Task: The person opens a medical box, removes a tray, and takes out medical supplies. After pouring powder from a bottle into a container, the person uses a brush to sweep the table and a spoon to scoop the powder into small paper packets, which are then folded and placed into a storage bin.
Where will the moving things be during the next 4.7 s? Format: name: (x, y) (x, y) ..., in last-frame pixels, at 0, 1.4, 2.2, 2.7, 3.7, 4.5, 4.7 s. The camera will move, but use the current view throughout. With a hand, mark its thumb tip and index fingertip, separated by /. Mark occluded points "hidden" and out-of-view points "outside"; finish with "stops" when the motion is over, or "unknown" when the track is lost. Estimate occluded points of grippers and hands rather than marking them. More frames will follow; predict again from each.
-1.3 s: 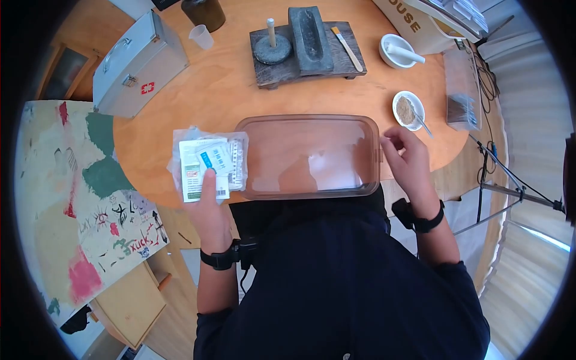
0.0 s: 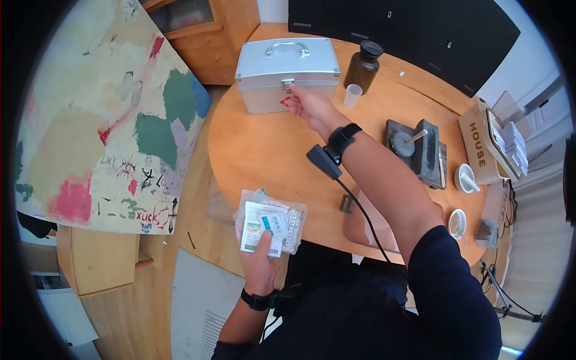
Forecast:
silver metal first-aid box: (288, 76) (301, 130) (303, 132) (298, 128) stops
small blue-and-white wipe sachets: (272, 224) (205, 130) (260, 97) (213, 102) (192, 90) (220, 172) (216, 189)
green-and-white flat packet: (262, 229) (196, 146) (243, 107) (203, 115) (186, 104) (211, 181) (208, 197)
clear printed bandage bag: (286, 225) (232, 136) (276, 111) (235, 111) (211, 97) (238, 178) (235, 194)
left hand: (268, 233)/(249, 213) (201, 150)/(183, 124) (250, 106)/(242, 84) (207, 115)/(202, 93) (180, 103)/(188, 88) (214, 183)/(204, 163) (210, 200)/(202, 182)
right hand: (288, 86)/(287, 92) (299, 162)/(295, 164) (301, 146)/(293, 163) (343, 162)/(348, 151) (358, 55)/(353, 54) (309, 113)/(306, 109) (304, 125)/(301, 123)

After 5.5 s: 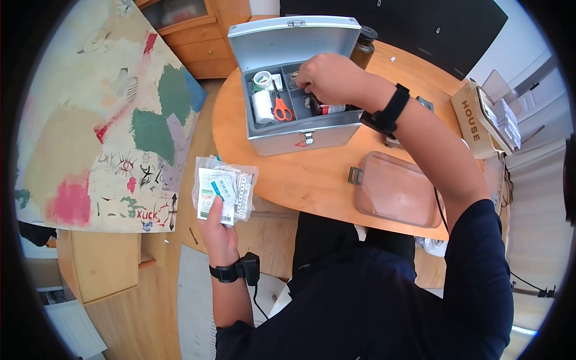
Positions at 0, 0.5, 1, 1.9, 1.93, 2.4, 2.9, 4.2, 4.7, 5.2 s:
gray compartment tray: (299, 94) (397, 176) (411, 195) (406, 192) (406, 192) (406, 192) (406, 192) (406, 153) (305, 91) (315, 87)
brown medicine bottle with red cap: (328, 107) (413, 195) (416, 211) (420, 211) (420, 210) (339, 92) (270, 107) stops
small blue-and-white wipe sachets: (221, 188) (232, 194) (270, 190) (286, 194) (287, 194) (288, 203) (276, 221) (313, 216) stops
green-and-white flat packet: (215, 196) (224, 199) (262, 194) (276, 198) (276, 198) (276, 206) (265, 225) (299, 217) (295, 221) (295, 221)
clear printed bandage bag: (239, 191) (250, 198) (288, 196) (301, 199) (302, 199) (305, 206) (292, 223) (325, 222) stops
left hand: (218, 198)/(207, 182) (225, 202)/(220, 183) (265, 199)/(253, 177) (279, 201)/(267, 181) (280, 202)/(268, 181) (283, 209)/(269, 186) (270, 227)/(256, 205) (305, 220)/(294, 195) (302, 225)/(288, 205) (302, 226)/(289, 206)
right hand: (315, 88)/(309, 86) (415, 176)/(411, 173) (420, 198)/(418, 197) (429, 220)/(428, 204) (430, 220)/(429, 203) (337, 100)/(337, 77) (279, 104)/(274, 93) (433, 155)/(433, 151) (323, 83)/(321, 80) (336, 79)/(333, 76)

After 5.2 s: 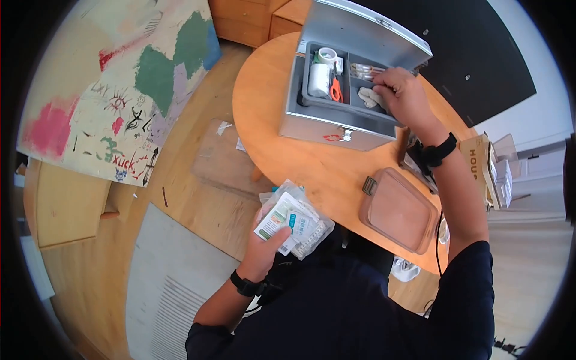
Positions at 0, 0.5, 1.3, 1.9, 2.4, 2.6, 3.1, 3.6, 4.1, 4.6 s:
gray compartment tray: (351, 86) (420, 204) (398, 224) stops
brown medicine bottle with red cap: (296, 90) (296, 90) (296, 90) (308, 98) (428, 233) (408, 243) (419, 245) stops
small blue-and-white wipe sachets: (299, 223) (294, 224) (304, 228) (286, 228) (305, 222) (330, 222) (394, 220) (392, 219) (401, 217) (407, 227)
green-and-white flat packet: (283, 222) (283, 222) (288, 225) (276, 228) (297, 219) (321, 218) (375, 214) (373, 211) (389, 205) (389, 208)
clear printed bandage bag: (311, 232) (309, 234) (317, 239) (303, 237) (319, 237) (340, 238) (385, 244) (380, 239) (392, 232) (390, 234)
teal-and-white dressing packet: hidden hidden hidden hidden (326, 193) (347, 191) (359, 187) (372, 183) (385, 179) (389, 181)
left hand: (289, 230)/(280, 203) (284, 228)/(278, 200) (296, 231)/(292, 201) (283, 235)/(270, 203) (298, 225)/(297, 196) (323, 224)/(323, 191) (386, 226)/(375, 188) (377, 223)/(370, 191) (391, 214)/(384, 191) (391, 216)/(384, 192)
right hand: (379, 87)/(377, 82) (438, 216)/(439, 214) (410, 184)/(414, 174) (317, 87)/(315, 80) (440, 244)/(445, 235) (418, 255)/(423, 248) (402, 230)/(407, 199) (391, 223)/(396, 212) (404, 224)/(413, 210) (402, 234)/(411, 225)

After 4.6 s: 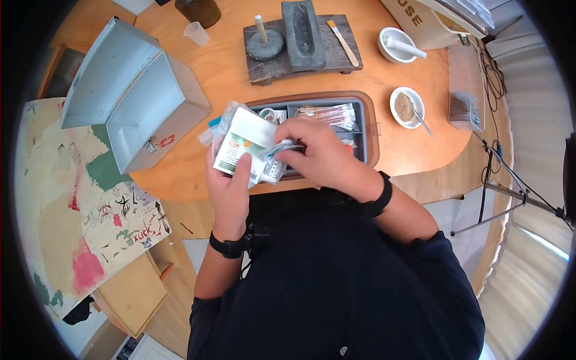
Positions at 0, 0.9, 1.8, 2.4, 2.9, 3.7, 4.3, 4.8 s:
small blue-and-white wipe sachets: (280, 149) (375, 115) (376, 120) (364, 126) (374, 121) (377, 117) (367, 101) (358, 119)
green-and-white flat packet: (244, 146) (203, 155) (212, 153) (215, 153) (208, 156) (209, 156) (203, 163) (207, 161)
clear printed bandage bag: (271, 167) (228, 155) (239, 156) (239, 159) (235, 158) (235, 159) (228, 165) (233, 164)
teal-and-white dressing packet: (213, 128) hidden hidden (187, 140) hidden hidden hidden hidden
left hand: (246, 154)/(228, 135) (199, 163)/(184, 145) (209, 161)/(193, 144) (214, 161)/(202, 143) (206, 164)/(192, 147) (204, 164)/(191, 148) stops
right hand: (281, 160)/(281, 144) (371, 121)/(376, 111) (375, 127)/(379, 115) (363, 132)/(366, 120) (373, 127)/(376, 116) (375, 124)/(378, 108) (368, 109)/(369, 92) (362, 124)/(360, 107)

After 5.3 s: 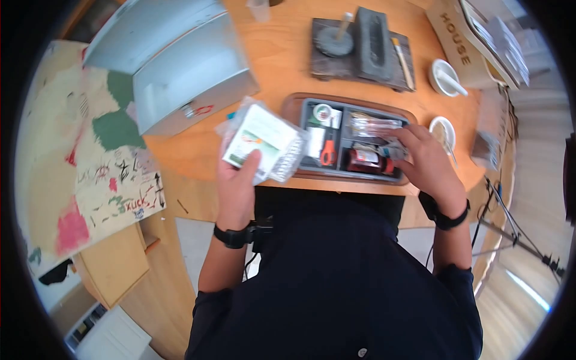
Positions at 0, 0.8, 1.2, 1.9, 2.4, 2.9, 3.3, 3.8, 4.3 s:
green-and-white flat packet: (258, 142) (385, 122) (361, 152) (416, 142) (376, 132) (414, 137) (443, 154) (432, 144) (414, 132)
clear printed bandage bag: (285, 156) (376, 153) (347, 162) (402, 155) (356, 157) (389, 150) (422, 164) (410, 154) (393, 148)
white gauze pad in clear bag: hidden (297, 138) (327, 125) (386, 127) (332, 108) (176, 59) (224, 69) stops
teal-and-white dressing packet: (230, 120) (287, 98) (299, 112) (218, 94) (308, 96) (174, 91) (182, 80) (193, 85) (193, 85)
left hand: (253, 150)/(236, 128) (291, 147)/(263, 107) (315, 140)/(287, 103) (201, 104)/(196, 88) (318, 133)/(325, 131) (157, 54)/(163, 64) (189, 73)/(180, 84) (181, 86)/(182, 86) (183, 83)/(182, 78)
right hand: (402, 160)/(394, 134) (391, 129)/(383, 112) (362, 160)/(352, 134) (420, 150)/(409, 122) (378, 140)/(368, 111) (417, 147)/(411, 113) (448, 165)/(444, 134) (438, 155)/(433, 125) (419, 142)/(413, 118)

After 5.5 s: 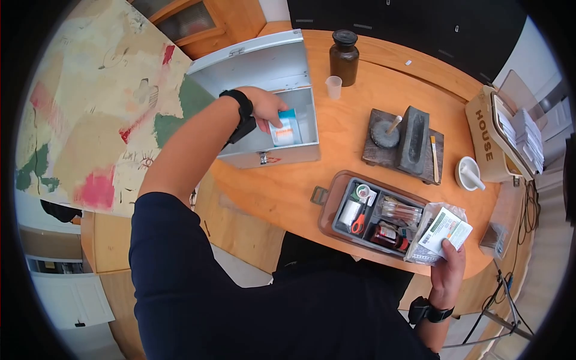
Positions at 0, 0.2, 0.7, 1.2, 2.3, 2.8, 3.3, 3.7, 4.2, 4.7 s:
green-and-white flat packet: (444, 235) (446, 237) (424, 204) (431, 213) (380, 198) (374, 220) (396, 230) (360, 239) (350, 224) (249, 125)
clear printed bandage bag: (425, 241) (428, 243) (401, 211) (324, 148) (284, 140) (273, 135) (266, 132) (271, 137) stops
left hand: (281, 127)/(282, 124) (284, 129)/(283, 113) (364, 200)/(370, 189) (306, 149)/(311, 141) (351, 190)/(355, 177) (294, 141)/(305, 131) (254, 141)/(259, 137) (338, 214)/(352, 201) (325, 208)/(343, 182) (241, 123)/(243, 118)

